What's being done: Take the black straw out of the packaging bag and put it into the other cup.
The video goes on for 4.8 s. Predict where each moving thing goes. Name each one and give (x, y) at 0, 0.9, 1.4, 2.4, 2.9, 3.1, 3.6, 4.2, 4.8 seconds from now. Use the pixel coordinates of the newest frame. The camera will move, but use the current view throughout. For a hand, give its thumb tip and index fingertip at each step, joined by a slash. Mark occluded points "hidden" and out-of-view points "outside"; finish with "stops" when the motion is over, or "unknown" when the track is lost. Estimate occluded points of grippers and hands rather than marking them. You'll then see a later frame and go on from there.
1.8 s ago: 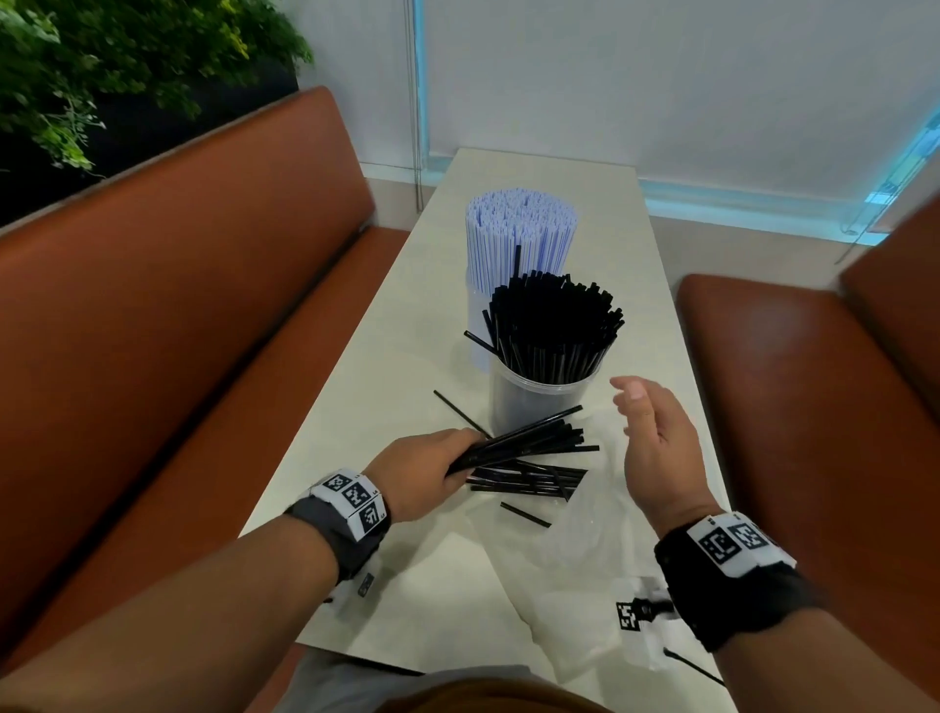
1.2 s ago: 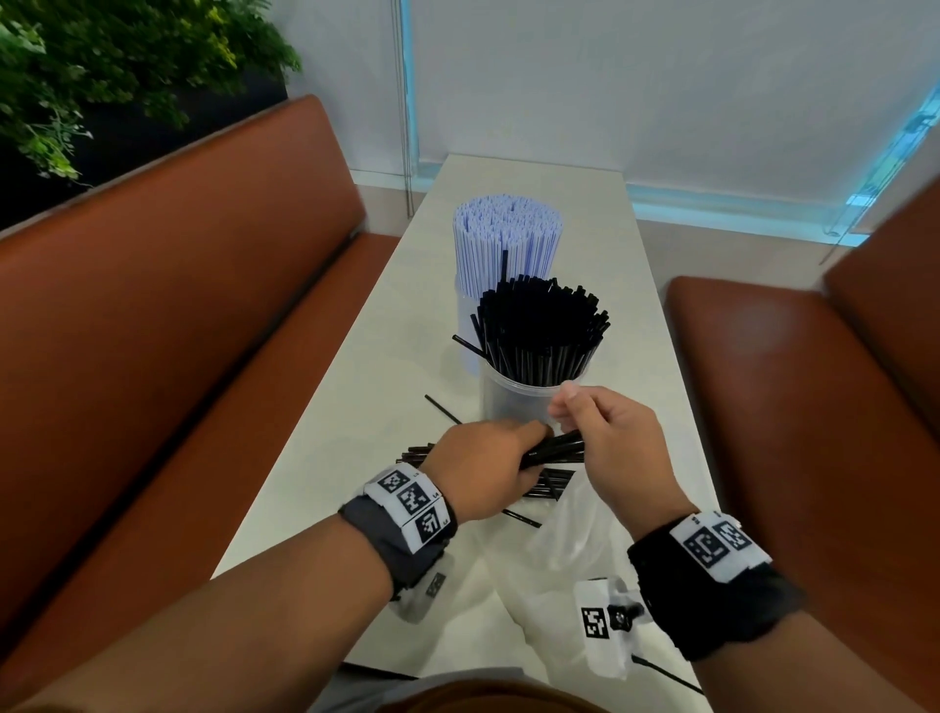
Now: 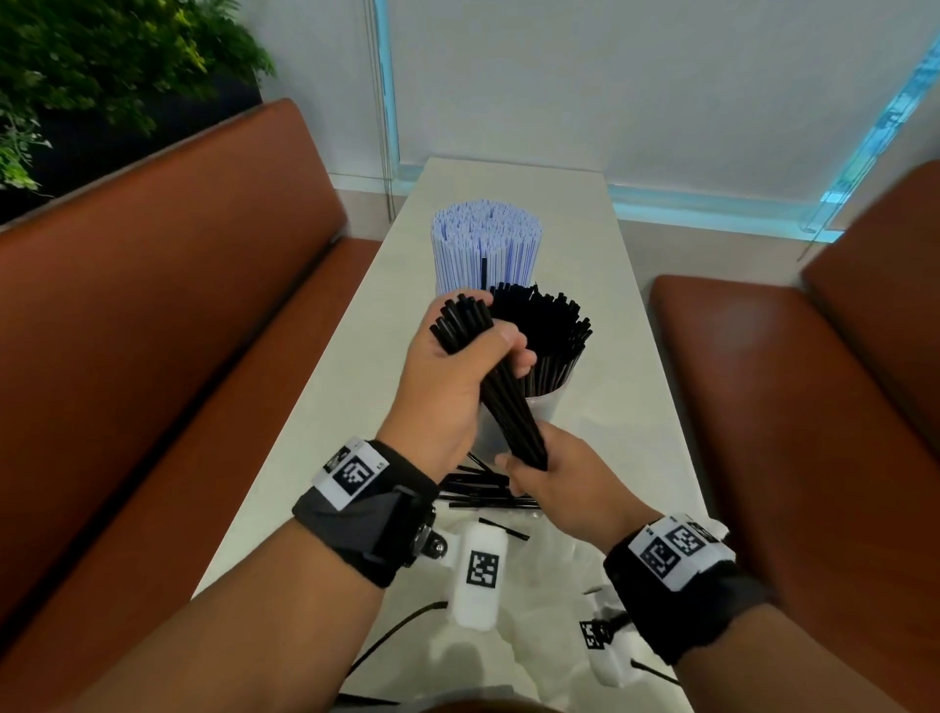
bunch of black straws: (492, 379) (485, 299) hidden hidden hidden hidden hidden hidden hidden
bunch of black straws: (485, 492) (485, 492) (485, 492) (485, 492) (485, 492) (495, 479) (527, 495) (526, 501) (467, 497)
clear plastic packaging bag: (546, 603) (546, 603) (546, 603) (546, 603) (548, 572) (548, 569) (550, 577) (548, 578) (523, 572)
left hand: (513, 338)/(497, 313) (507, 270)/(501, 273) (556, 293)/(512, 226) (462, 348)/(460, 361) (438, 467)/(479, 448) (445, 466)/(463, 461) (533, 517)/(535, 478) (501, 525)/(513, 500) (474, 506)/(465, 500)
right hand: (499, 457)/(508, 458) (528, 403)/(542, 411) (529, 402)/(543, 412) (532, 401)/(542, 409) (554, 458)/(587, 472) (570, 463)/(587, 479) (568, 462)/(582, 477) (573, 469)/(579, 479) (580, 487)/(576, 494)

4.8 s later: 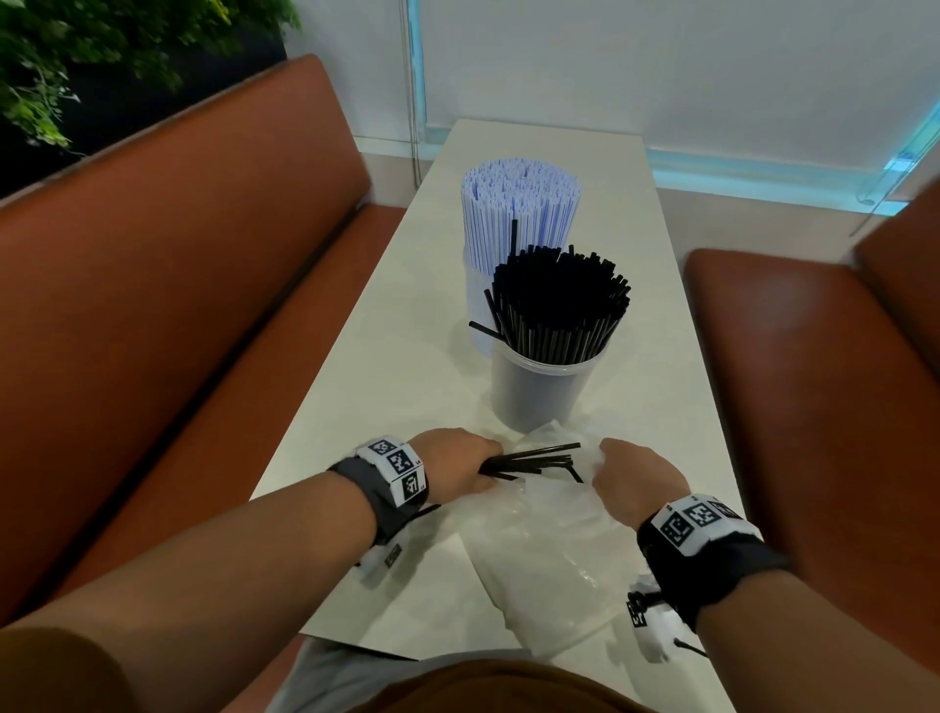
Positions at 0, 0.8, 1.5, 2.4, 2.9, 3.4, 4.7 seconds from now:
bunch of black straws: (502, 465) (610, 363) (577, 418) (593, 414) (607, 299) (606, 328) (548, 168)
clear plastic packaging bag: (549, 544) (580, 536) stops
left hand: (498, 476)/(489, 470) (592, 372)/(582, 362) (542, 429)/(520, 425) (582, 417)/(572, 399) (605, 274)/(598, 285) (575, 259)/(570, 282) (577, 141)/(555, 178)
right hand: (607, 463)/(603, 469) (540, 427)/(542, 442) (605, 375)/(610, 350) (618, 365)/(580, 381) (636, 349)/(556, 374) (545, 415)/(553, 426) (566, 370)/(580, 382)

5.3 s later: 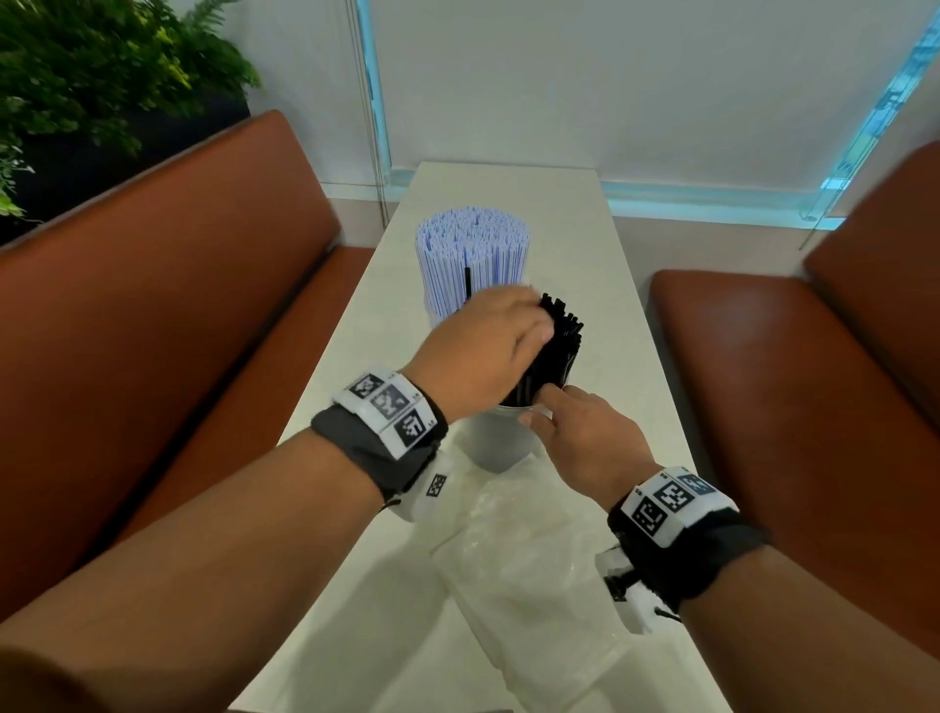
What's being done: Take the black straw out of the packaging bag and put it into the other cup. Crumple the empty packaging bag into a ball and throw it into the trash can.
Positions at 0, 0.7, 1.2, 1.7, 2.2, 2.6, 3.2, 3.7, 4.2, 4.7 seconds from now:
clear plastic packaging bag: (529, 581) (529, 581) (529, 581) (529, 581) (529, 581) (551, 596) (545, 554) (522, 557) (519, 557) (511, 563)
left hand: (545, 329)/(546, 318) (514, 360)/(445, 301) (552, 348)/(490, 284) (572, 355)/(517, 294) (463, 363)/(452, 388) (532, 534)/(481, 487) (497, 494)/(476, 495) (449, 521)/(458, 484) (402, 518)/(403, 501) (470, 463)/(472, 443)
right hand: (526, 410)/(544, 420) (526, 415)/(540, 422) (532, 419)/(547, 422) (533, 419)/(547, 424) (596, 434)/(611, 422) (602, 547)/(640, 543) (595, 511)/(603, 491) (596, 538)/(585, 506) (617, 487)/(569, 518) (523, 568)/(511, 538)

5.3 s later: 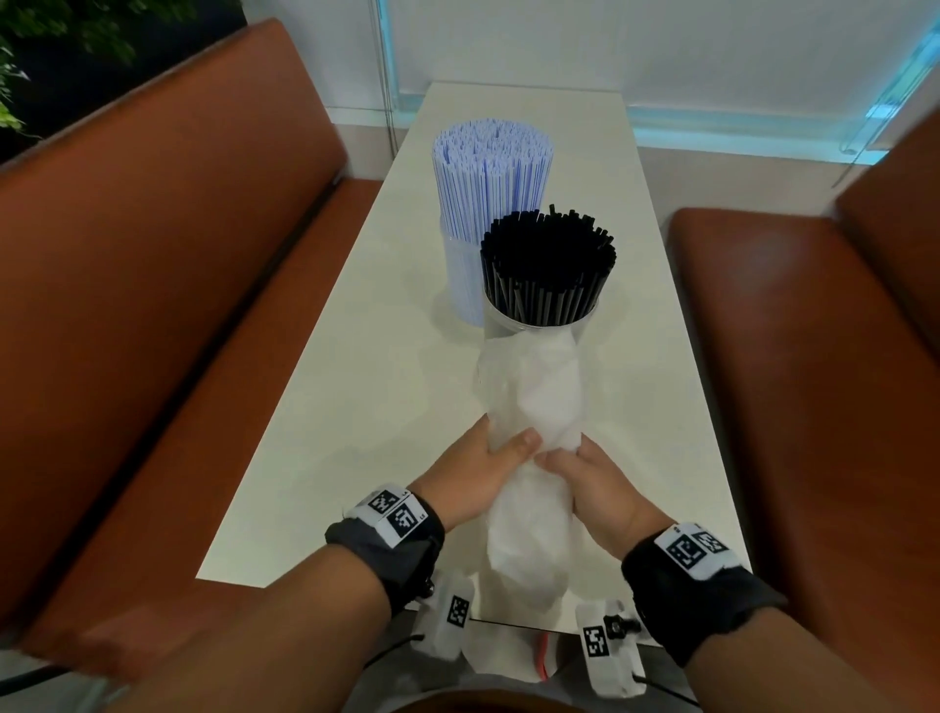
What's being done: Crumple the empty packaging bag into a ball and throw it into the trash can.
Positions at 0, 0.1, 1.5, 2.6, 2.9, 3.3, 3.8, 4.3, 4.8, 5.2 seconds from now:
clear plastic packaging bag: (530, 459) (535, 459) (543, 452) (527, 436) (538, 429) (562, 445) (783, 450) (840, 543) (753, 571) (741, 584)
left hand: (538, 425)/(536, 412) (534, 425)/(538, 414) (533, 432)/(524, 396) (501, 433)/(511, 407) (512, 408)/(507, 406) (557, 428)/(543, 407) (768, 437)/(745, 416) (836, 518)/(815, 503) (751, 544)/(737, 535) (738, 565)/(719, 558)
right hand: (531, 449)/(511, 428) (545, 443)/(523, 421) (596, 378)/(539, 390) (555, 425)/(554, 427) (558, 407)/(552, 399) (580, 433)/(578, 418) (785, 454)/(777, 433) (860, 542)/(835, 534) (768, 567)/(779, 580) (751, 566)/(767, 589)

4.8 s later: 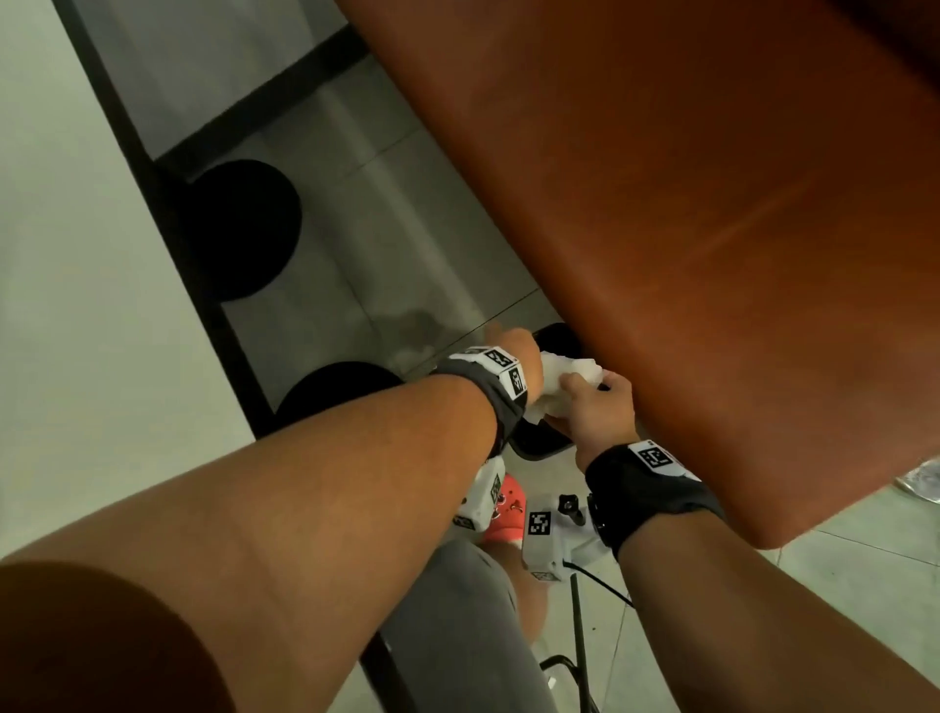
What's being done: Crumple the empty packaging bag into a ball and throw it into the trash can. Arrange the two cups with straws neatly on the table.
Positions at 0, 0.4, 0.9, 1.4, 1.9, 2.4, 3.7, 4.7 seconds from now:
clear plastic packaging bag: (561, 382) (568, 391) (579, 399) (396, 671) hidden hidden hidden hidden
left hand: (532, 369)/(522, 358) (540, 392)/(526, 389) (576, 370)/(569, 379) (305, 298)/(345, 311) outside outside outside outside
right hand: (564, 379)/(590, 374) (559, 376)/(593, 379) (585, 373)/(592, 364) (359, 310)/(336, 304) outside outside outside outside

